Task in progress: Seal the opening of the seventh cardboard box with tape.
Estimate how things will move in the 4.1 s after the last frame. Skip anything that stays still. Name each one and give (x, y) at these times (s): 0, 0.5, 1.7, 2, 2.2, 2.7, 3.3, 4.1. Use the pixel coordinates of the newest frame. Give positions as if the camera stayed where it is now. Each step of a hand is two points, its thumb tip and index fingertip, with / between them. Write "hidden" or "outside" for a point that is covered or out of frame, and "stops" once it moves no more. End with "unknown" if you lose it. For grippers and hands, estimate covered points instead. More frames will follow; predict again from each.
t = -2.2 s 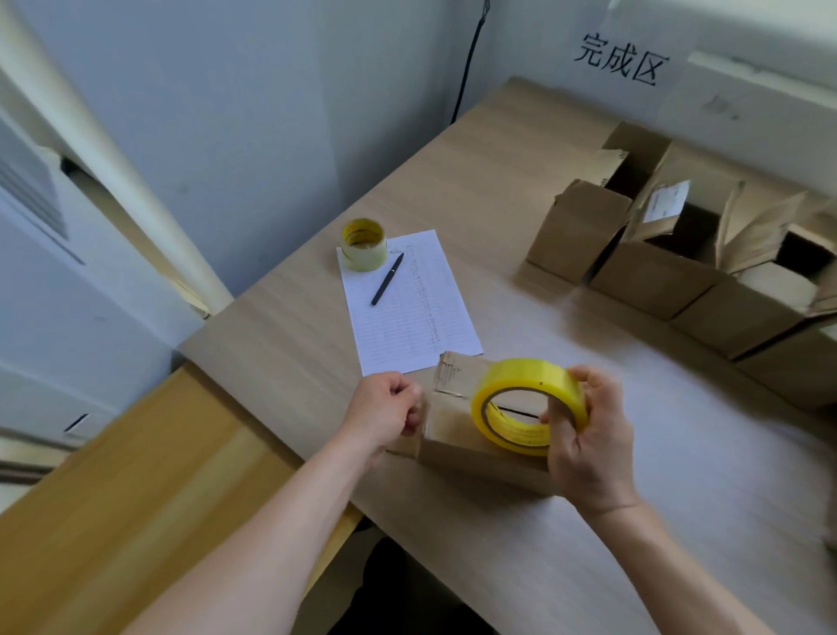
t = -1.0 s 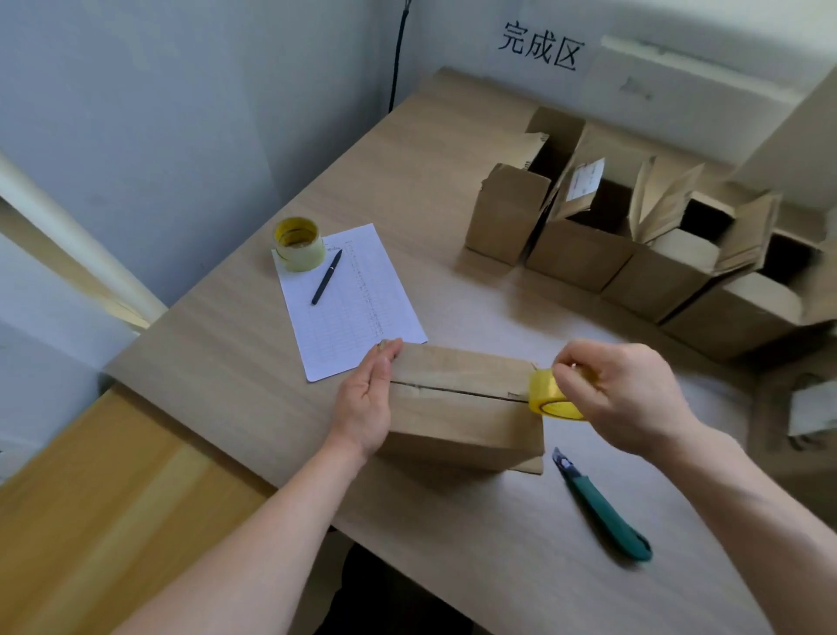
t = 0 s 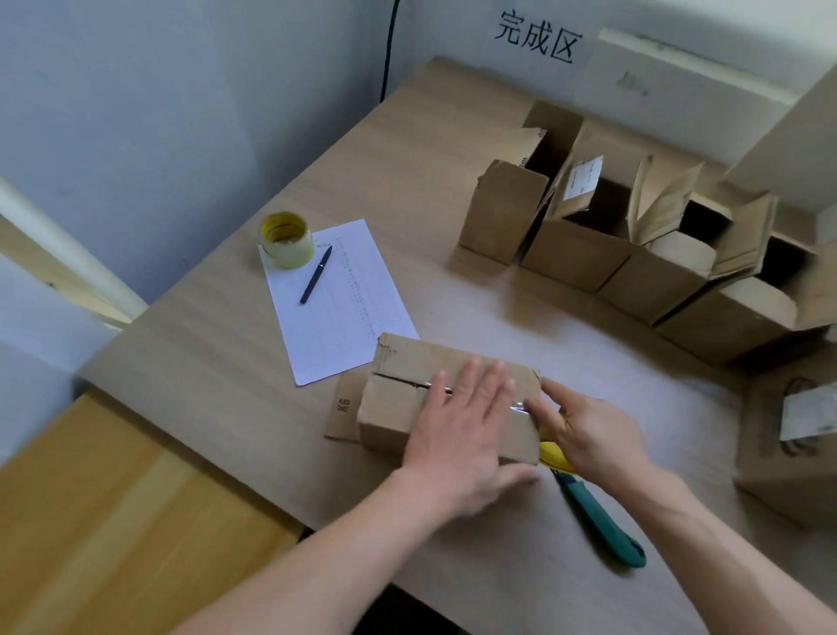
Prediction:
small cardboard box: (438, 397) (474, 406) (512, 389) stops
narrow yellow tape roll: (557, 454) (557, 454) (588, 584) (601, 571) (582, 559) (581, 557) (569, 569) (570, 562)
green utility knife: (602, 518) (602, 518) (602, 518) (602, 518) (602, 518) (626, 493) (606, 509) (659, 578)
left hand: (531, 456)/(495, 366) (468, 376)/(457, 343) (518, 488)/(476, 452) (519, 489)/(520, 483) (510, 477)/(515, 479) (513, 473)/(524, 475) (513, 471)/(520, 486) (510, 465)/(517, 472)
right hand: (534, 391)/(530, 369) (542, 424)/(542, 419) (522, 420)/(547, 403) (525, 418)/(540, 410) (578, 415)/(564, 405) (624, 515)/(618, 492) (606, 513)/(597, 487) (517, 457)/(514, 416)

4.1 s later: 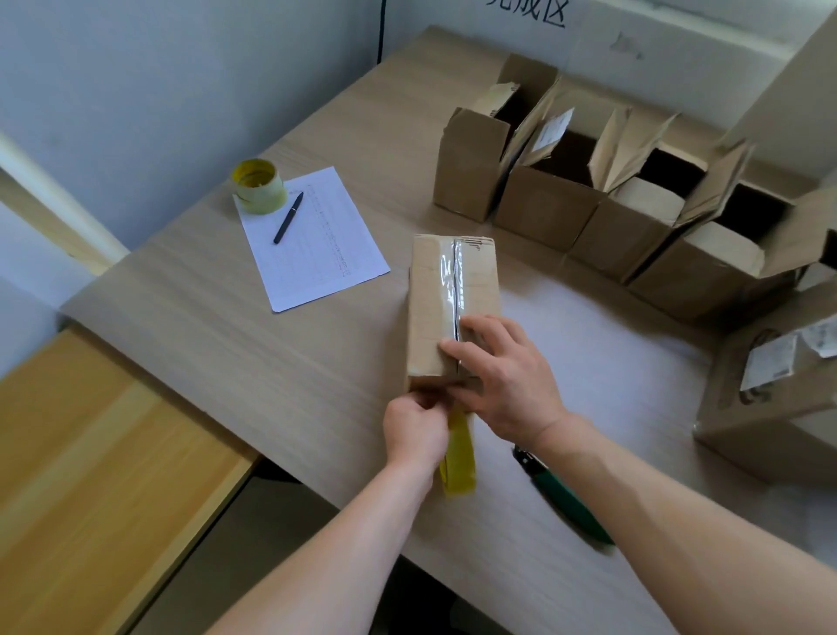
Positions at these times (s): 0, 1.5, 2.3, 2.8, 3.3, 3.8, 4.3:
small cardboard box: (452, 318) (474, 316) (474, 316) (474, 316) (474, 316) (456, 318) (456, 307)
narrow yellow tape roll: (458, 452) (499, 458) (526, 431) (534, 424) (542, 371) (525, 361) (531, 355)
left hand: (450, 399)/(455, 405) (494, 372)/(505, 388) (462, 375)/(485, 386) (494, 395)/(498, 397) (419, 369)/(424, 367) (416, 363)/(409, 345) (472, 380)/(482, 328)
right hand: (451, 386)/(449, 346) (509, 440)/(512, 371) (510, 397)/(505, 414) (511, 400)/(504, 407) (519, 388)/(520, 322) (494, 372)/(496, 326) (489, 376)/(495, 329)

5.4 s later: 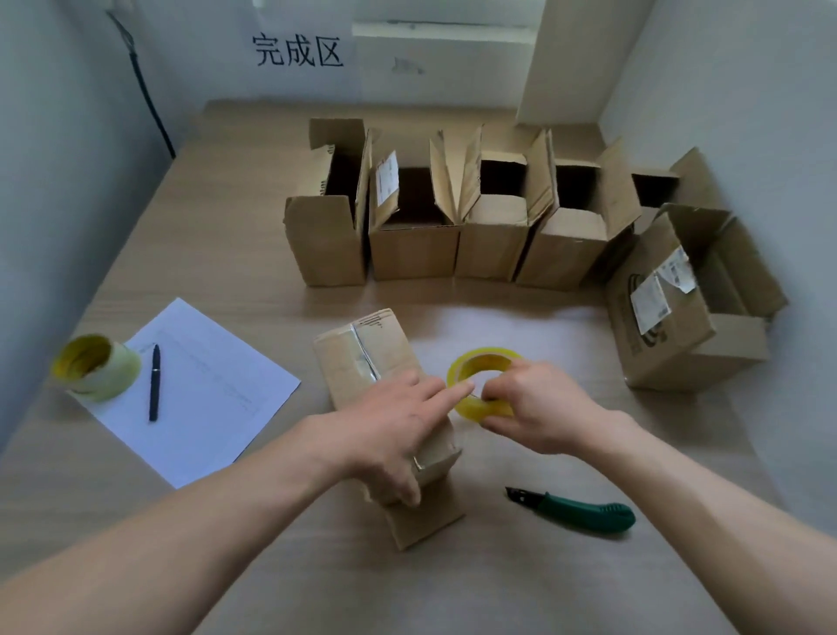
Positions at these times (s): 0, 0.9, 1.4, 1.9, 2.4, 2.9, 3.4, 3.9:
small cardboard box: (383, 399) (389, 415) (389, 415) (389, 415) (389, 415) (386, 413) (376, 410) (374, 410)
narrow yellow tape roll: (488, 384) (490, 389) (493, 380) (493, 381) (493, 380) (467, 398) (460, 402) (488, 406)
green utility knife: (573, 511) (573, 511) (549, 481) (520, 485) (556, 501) stops
left hand: (421, 498)/(469, 378) (462, 414)/(466, 401) (473, 415)/(469, 398) (475, 414)/(470, 395) (475, 414)/(470, 396) (467, 412)/(455, 396) (460, 448)/(443, 403) (453, 436)/(445, 407)
right hand: (481, 416)/(488, 403) (496, 411)/(500, 381) (549, 511)/(547, 471) (504, 490)/(494, 462) (526, 455)/(547, 413) (456, 415)/(444, 383) (462, 402)/(460, 402) (493, 392)/(504, 394)

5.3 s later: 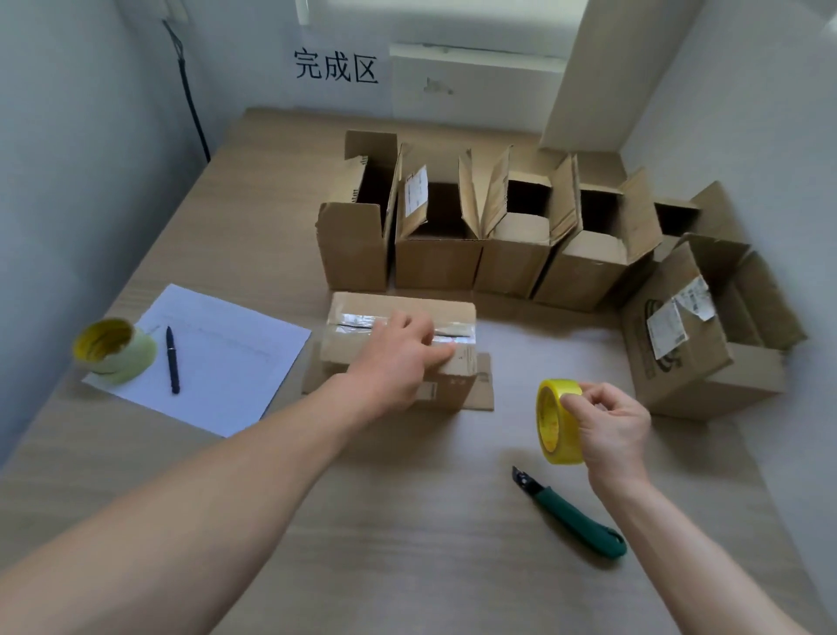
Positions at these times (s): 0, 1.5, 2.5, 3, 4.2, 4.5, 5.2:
small cardboard box: (399, 347) (413, 341) (413, 341) (413, 341) (414, 336) (412, 355) (399, 392)
narrow yellow tape roll: (561, 422) (503, 476) (500, 405) (513, 355) (484, 364) (473, 392) (478, 453)
left hand: (416, 368)/(452, 348) (486, 437)/(485, 439) (382, 385)/(380, 411) (372, 388)/(373, 413) (440, 393)/(414, 338) (421, 420)/(405, 364) (422, 458)/(455, 370)
right hand: (562, 398)/(577, 413) (474, 450)/(500, 448) (506, 423)/(467, 370) (480, 370)/(463, 330) (465, 371)/(452, 339) (456, 407)/(448, 381) (480, 473)/(460, 399)

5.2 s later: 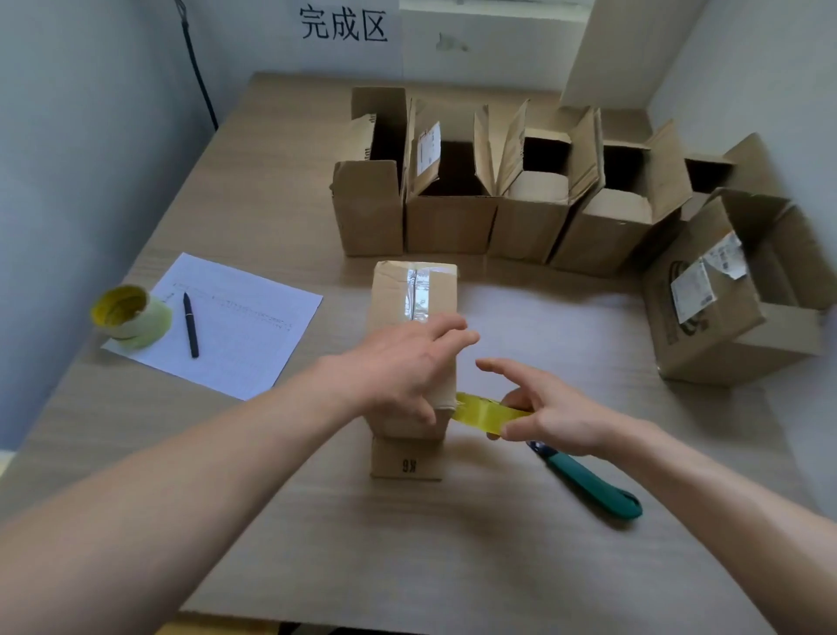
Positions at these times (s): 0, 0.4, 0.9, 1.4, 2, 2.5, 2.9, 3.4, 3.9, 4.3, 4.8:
narrow yellow tape roll: (492, 415) (517, 323) (522, 322) (513, 337) (513, 336) (512, 335) (492, 352) (520, 379) (547, 405) (554, 417) (559, 432)
green utility knife: (587, 481) (587, 481) (587, 481) (568, 465) (513, 430) (563, 466) stops
left hand: (435, 420)/(469, 332) (510, 391)/(506, 318) (483, 369)/(500, 353) (493, 364)/(494, 345) (492, 362)/(492, 345) (496, 362)/(493, 346) (480, 368)/(478, 340) (487, 393)/(481, 346) (459, 374)/(472, 363) stops
right hand: (494, 434)/(474, 362) (505, 360)/(506, 328) (498, 357)/(507, 329) (573, 490)/(575, 454) (507, 445)/(503, 423) (503, 372)/(518, 321) (482, 366)/(475, 332) (513, 353)/(526, 371) (539, 405)/(553, 418) (547, 417)/(564, 424) (560, 419)/(580, 420)

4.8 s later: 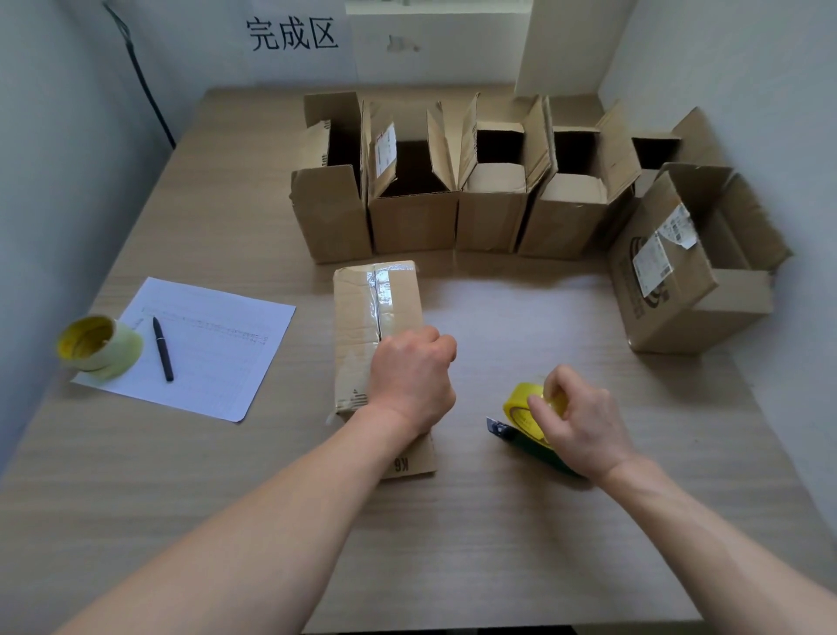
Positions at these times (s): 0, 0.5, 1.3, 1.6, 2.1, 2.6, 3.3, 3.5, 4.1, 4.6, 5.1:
narrow yellow tape roll: (534, 414) (535, 394) (461, 342) (447, 334) (447, 337) (445, 332) (458, 332) (519, 325) (515, 409) stops
left hand: (433, 366)/(446, 357) (437, 364)/(447, 355) (469, 353)/(445, 359) (462, 355)/(435, 357) (462, 362)/(435, 360) (461, 358)/(434, 356) (469, 357)/(444, 357) (447, 326)/(436, 340) (362, 368)/(341, 341) (382, 386)/(358, 337) (391, 405)/(369, 342)
right hand: (534, 401)/(552, 400) (538, 374)/(547, 392) (475, 332)/(461, 341) (479, 337)/(489, 358) (483, 329)/(498, 352) (470, 326)/(467, 329) (474, 318)/(488, 303) (521, 353)/(522, 335) (385, 378)/(392, 335) (386, 380)/(395, 340) (363, 291)/(385, 250)

